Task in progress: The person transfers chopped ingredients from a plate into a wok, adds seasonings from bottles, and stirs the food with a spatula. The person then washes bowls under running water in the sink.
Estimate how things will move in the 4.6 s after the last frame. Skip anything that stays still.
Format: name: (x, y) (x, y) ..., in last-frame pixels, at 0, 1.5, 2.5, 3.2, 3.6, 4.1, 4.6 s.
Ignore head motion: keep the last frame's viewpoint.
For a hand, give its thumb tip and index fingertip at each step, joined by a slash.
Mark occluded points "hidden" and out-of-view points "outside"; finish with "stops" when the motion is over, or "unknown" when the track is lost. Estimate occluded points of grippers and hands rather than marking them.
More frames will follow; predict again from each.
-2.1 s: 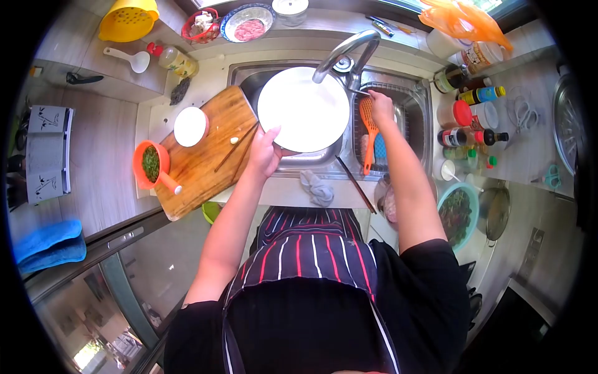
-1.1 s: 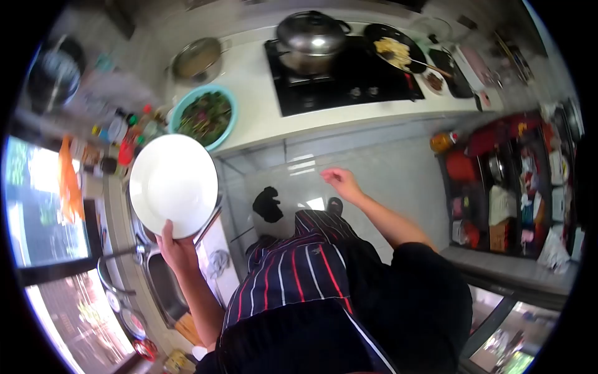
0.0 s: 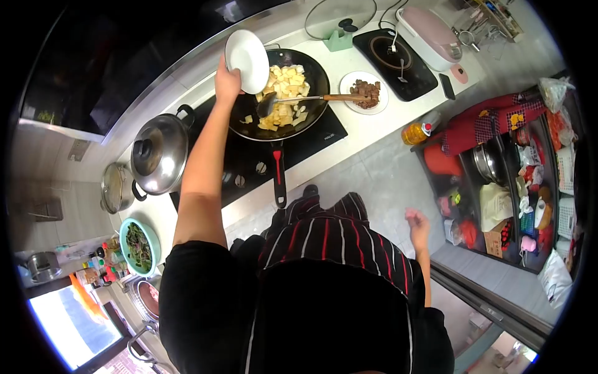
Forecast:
large white plate: (247, 62) (426, 68) (414, 55) stops
metal spatula with wooden handle: (313, 98) (313, 98) (307, 71) (298, 50) (313, 84) (311, 58) (295, 91)
left hand: (235, 74)/(227, 52) (320, 132)/(311, 130) (290, 192)/(273, 165) stops
right hand: (409, 217)/(406, 210) (433, 89)/(432, 90) (347, 59)/(330, 60) (328, 41)/(320, 42) (355, 67)/(338, 65) (352, 55)/(341, 50) (340, 90)/(329, 87)

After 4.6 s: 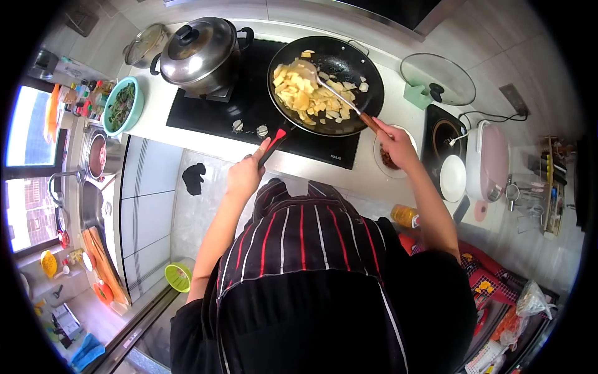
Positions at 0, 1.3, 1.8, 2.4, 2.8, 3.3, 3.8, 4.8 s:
metal spatula with wooden handle: (344, 100) (376, 100) (388, 74) (356, 115) (369, 75) (384, 112) (403, 96) (354, 110)
right hand: (378, 134)/(372, 123) (413, 123)/(403, 110) (420, 92)/(416, 83) (394, 132)/(388, 124) (392, 102)/(391, 93) (429, 134)/(420, 120) (432, 106)/(423, 98) (394, 135)/(389, 127)

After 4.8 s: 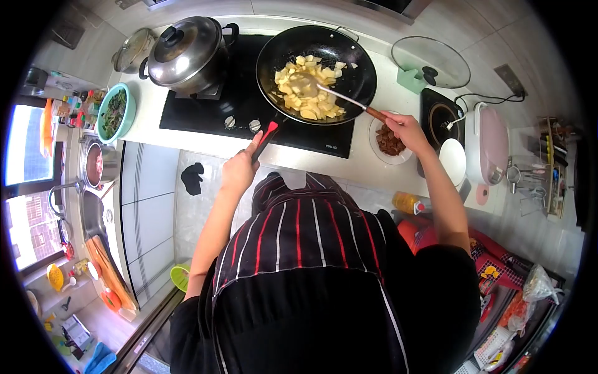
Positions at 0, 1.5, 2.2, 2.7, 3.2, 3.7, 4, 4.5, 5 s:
metal spatula with wooden handle: (346, 98) (344, 102) (336, 90) (360, 92) (362, 105) stops
left hand: (256, 164)/(260, 131) (259, 166)/(262, 134) (259, 168)/(263, 135) (259, 165)/(264, 135) (232, 160)/(228, 153) (271, 211)/(271, 203) (304, 204)/(304, 194) (267, 250)/(263, 245) (200, 289)/(199, 284)
right hand: (388, 120)/(382, 112) (385, 114)/(380, 104) (375, 106)/(369, 98) (376, 121)/(373, 105) (411, 177)/(411, 172) (464, 203)/(464, 199) (426, 208)/(425, 211) (335, 196)/(331, 192) (266, 203)/(263, 202)

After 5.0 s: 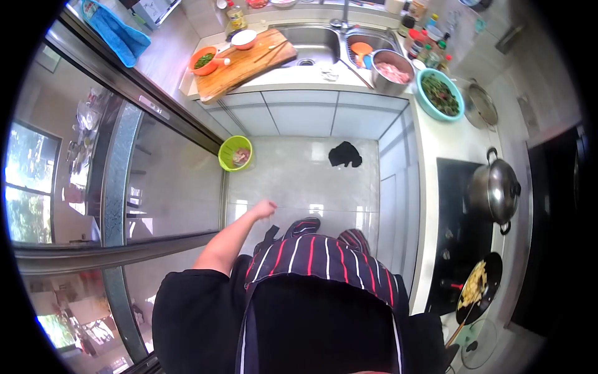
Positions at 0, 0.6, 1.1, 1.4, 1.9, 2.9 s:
small pink bowl with white interior: (245, 39) (245, 39) (244, 42) (289, 5) (304, 7) (320, 16)
long metal ladle: hidden (379, 53) (379, 53) (379, 53) (378, 64) (352, 22)
left hand: (274, 212)/(277, 208) (253, 52)/(253, 54) (242, 50)/(240, 48) (277, 13)/(281, 2) (300, 14)/(293, 12) (314, 18)/(319, 26)
right hand: (366, 260)/(365, 256) (384, 163)/(381, 164) (354, 67)/(351, 66) (380, 45)/(380, 47) (380, 56)/(383, 58) (326, 20)/(329, 21)

